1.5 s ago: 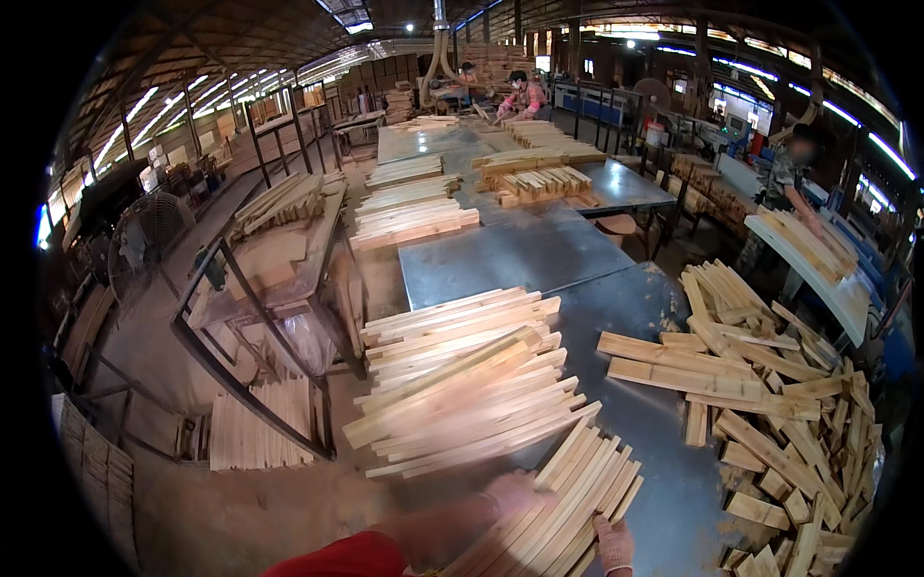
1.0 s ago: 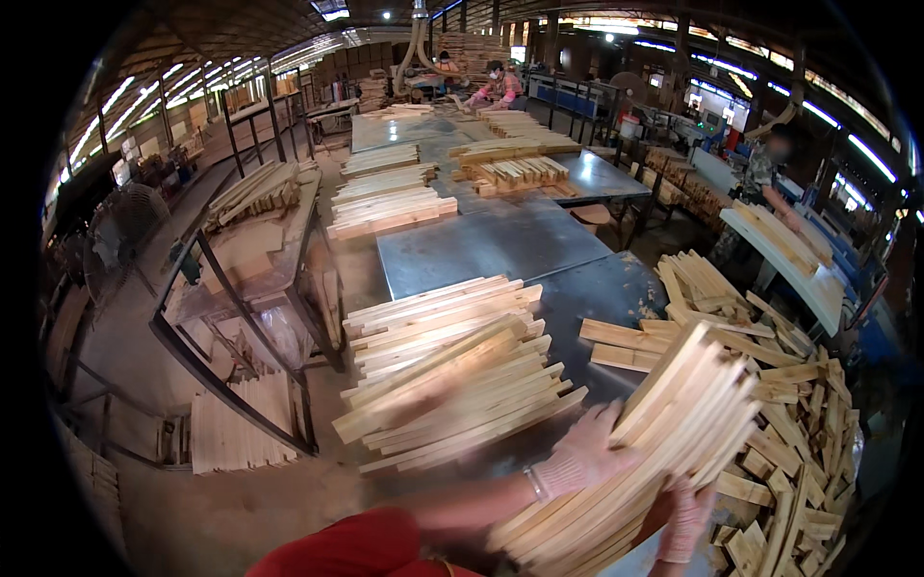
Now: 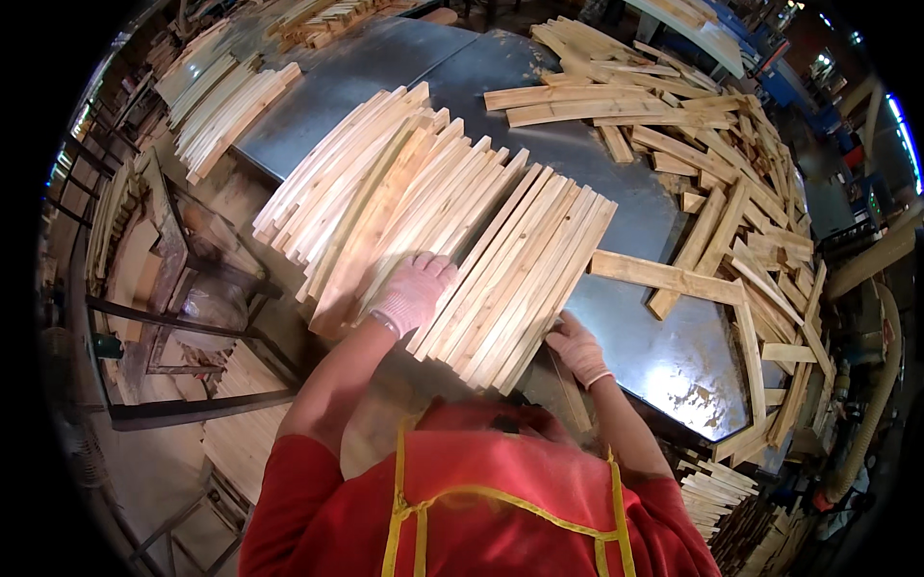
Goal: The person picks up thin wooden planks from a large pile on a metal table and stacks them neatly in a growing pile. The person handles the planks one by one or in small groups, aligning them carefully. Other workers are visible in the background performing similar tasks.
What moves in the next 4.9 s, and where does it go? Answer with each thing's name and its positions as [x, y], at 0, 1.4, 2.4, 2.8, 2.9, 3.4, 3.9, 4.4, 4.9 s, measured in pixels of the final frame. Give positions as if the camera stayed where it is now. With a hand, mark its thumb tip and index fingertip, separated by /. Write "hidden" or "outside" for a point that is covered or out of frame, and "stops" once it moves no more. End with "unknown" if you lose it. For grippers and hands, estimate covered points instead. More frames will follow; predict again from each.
bundle of thin wooden planks: [513, 277] [366, 168] [337, 175] stops
row of stacked wooden planks: [378, 202] [274, 134] [272, 144] stops
thin wooden plank: hidden hidden [553, 176] [485, 191] [455, 187] [378, 161] [360, 172] stops
thin wooden plank: hidden hidden [563, 174] [557, 149] [551, 161] [390, 160] [372, 174] stops
thin wooden plank: hidden hidden [582, 144] [582, 144] [582, 144] [582, 144] [548, 153] [536, 160] [340, 139]
thin wooden plank: hidden hidden [571, 111] [571, 111] [571, 111] [571, 111] [571, 111] [530, 130] [464, 199]
left hand: [435, 294]/[446, 266] [374, 231]/[385, 206] [493, 238]/[491, 195] [435, 230]/[439, 203] [404, 234]/[411, 215] [356, 228]/[343, 199] [441, 236]/[444, 193] [484, 207]/[488, 174] [299, 226]/[304, 203]
right hand: [546, 335]/[557, 313] [367, 175]/[370, 185] [540, 207]/[553, 176] [551, 186]/[564, 176] [531, 187]/[541, 186] [389, 197]/[389, 193] [489, 176]/[487, 172] [551, 153]/[558, 137] [476, 194]/[474, 203]

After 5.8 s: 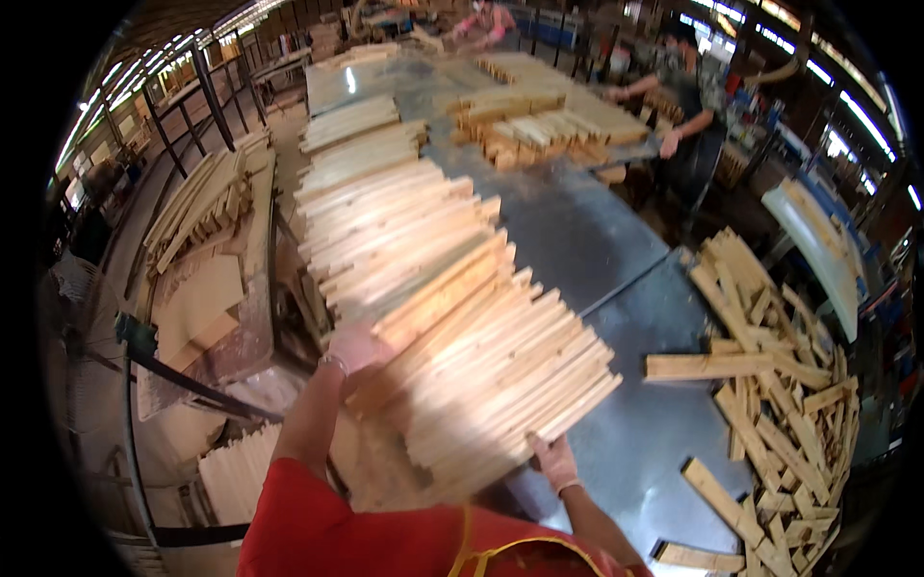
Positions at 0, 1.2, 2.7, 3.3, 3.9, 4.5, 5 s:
thin wooden plank: [430, 303] [492, 376] stops
thin wooden plank: [700, 557] [591, 514] [543, 430] hidden hidden hidden hidden
thin wooden plank: [722, 501] [721, 529] [541, 440] [521, 443] [521, 443] hidden hidden
thin wooden plank: hidden [706, 556] [700, 557] [688, 563] [605, 489] [545, 437] [535, 438]
thin wooden plank: hidden hidden [752, 562] [735, 563] [699, 510] [570, 455] [567, 442]
thin wooden plank: hidden [743, 539] [743, 539] [743, 539] [743, 539] [743, 539] [729, 525]
left hand: [389, 350]/[376, 328] [551, 525]/[567, 481] [504, 494]/[514, 458] [649, 565]/[664, 550] [554, 550]/[550, 523] [500, 502]/[496, 466] [494, 493]/[499, 465]
right hand: [530, 437]/[547, 428] [663, 521]/[675, 491] [657, 551]/[669, 527] [739, 556]/[750, 561] [694, 516]/[701, 499] [633, 492]/[638, 474] [720, 524]/[737, 503]

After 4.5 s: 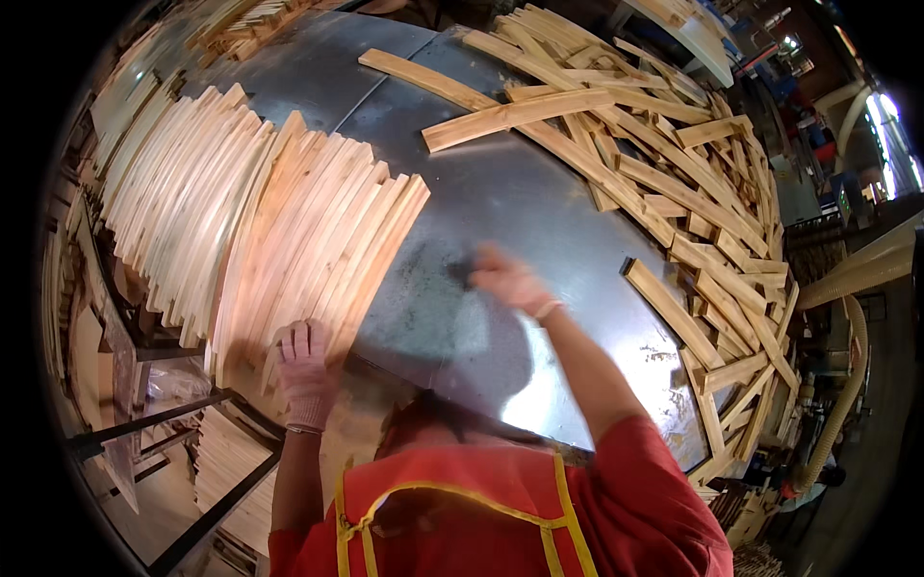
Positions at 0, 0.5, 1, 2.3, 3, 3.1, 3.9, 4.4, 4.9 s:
thin wooden plank: [378, 271] [369, 259] [360, 297] hidden hidden hidden hidden hidden hidden
thin wooden plank: [673, 313] [648, 292] [369, 306] [365, 289] [365, 289] [365, 289] hidden hidden hidden
thin wooden plank: hidden hidden hidden [570, 198] [430, 276] [412, 286] [350, 284] [350, 284] hidden
thin wooden plank: hidden hidden hidden hidden [643, 299] [643, 299] [594, 290] [458, 268] [383, 267]
thin wooden plank: hidden hidden hidden hidden [696, 294] [696, 294] [696, 294] [650, 314] [608, 290]
left hand: [341, 358]/[312, 321] [329, 351]/[310, 318] [281, 391]/[291, 397] [400, 350]/[384, 312] [409, 334]/[395, 297] [382, 327]/[375, 287] [526, 366]/[530, 315] [395, 356]/[397, 310] [416, 361]/[422, 314]
right hand: [479, 283]/[483, 261] [636, 293]/[648, 265] [395, 268]/[396, 276] [658, 188]/[663, 187] [418, 382]/[413, 355] [496, 323]/[502, 302] [681, 327]/[683, 337] [573, 341]/[573, 334] [552, 394]/[571, 368]

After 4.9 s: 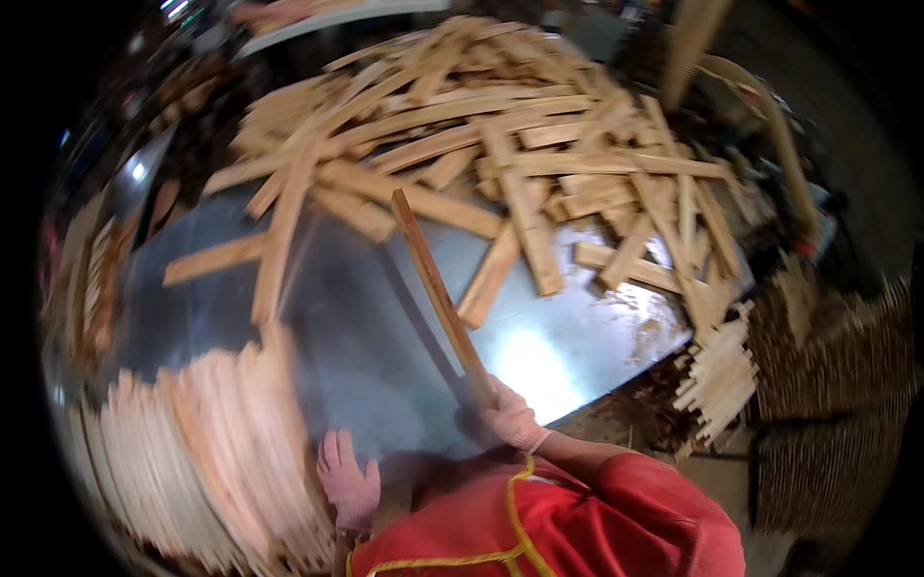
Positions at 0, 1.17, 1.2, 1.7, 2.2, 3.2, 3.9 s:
thin wooden plank: [440, 296] [626, 214] [617, 199] [532, 164] [444, 289] [303, 416] [309, 455]
thin wooden plank: hidden [335, 281] [335, 281] [335, 281] [335, 281] [340, 302] [329, 436]
left hand: [369, 468]/[339, 435] [404, 386]/[377, 358] [405, 385]/[378, 357] [416, 369]/[393, 343] [431, 389]/[413, 358] [327, 469]/[291, 450] [287, 543]/[259, 519]
right hand: [489, 404]/[489, 368] [624, 287]/[635, 266] [617, 265]/[625, 244] [560, 210]/[570, 187] [504, 341]/[499, 322] [403, 358]/[390, 346] [359, 486]/[353, 461]

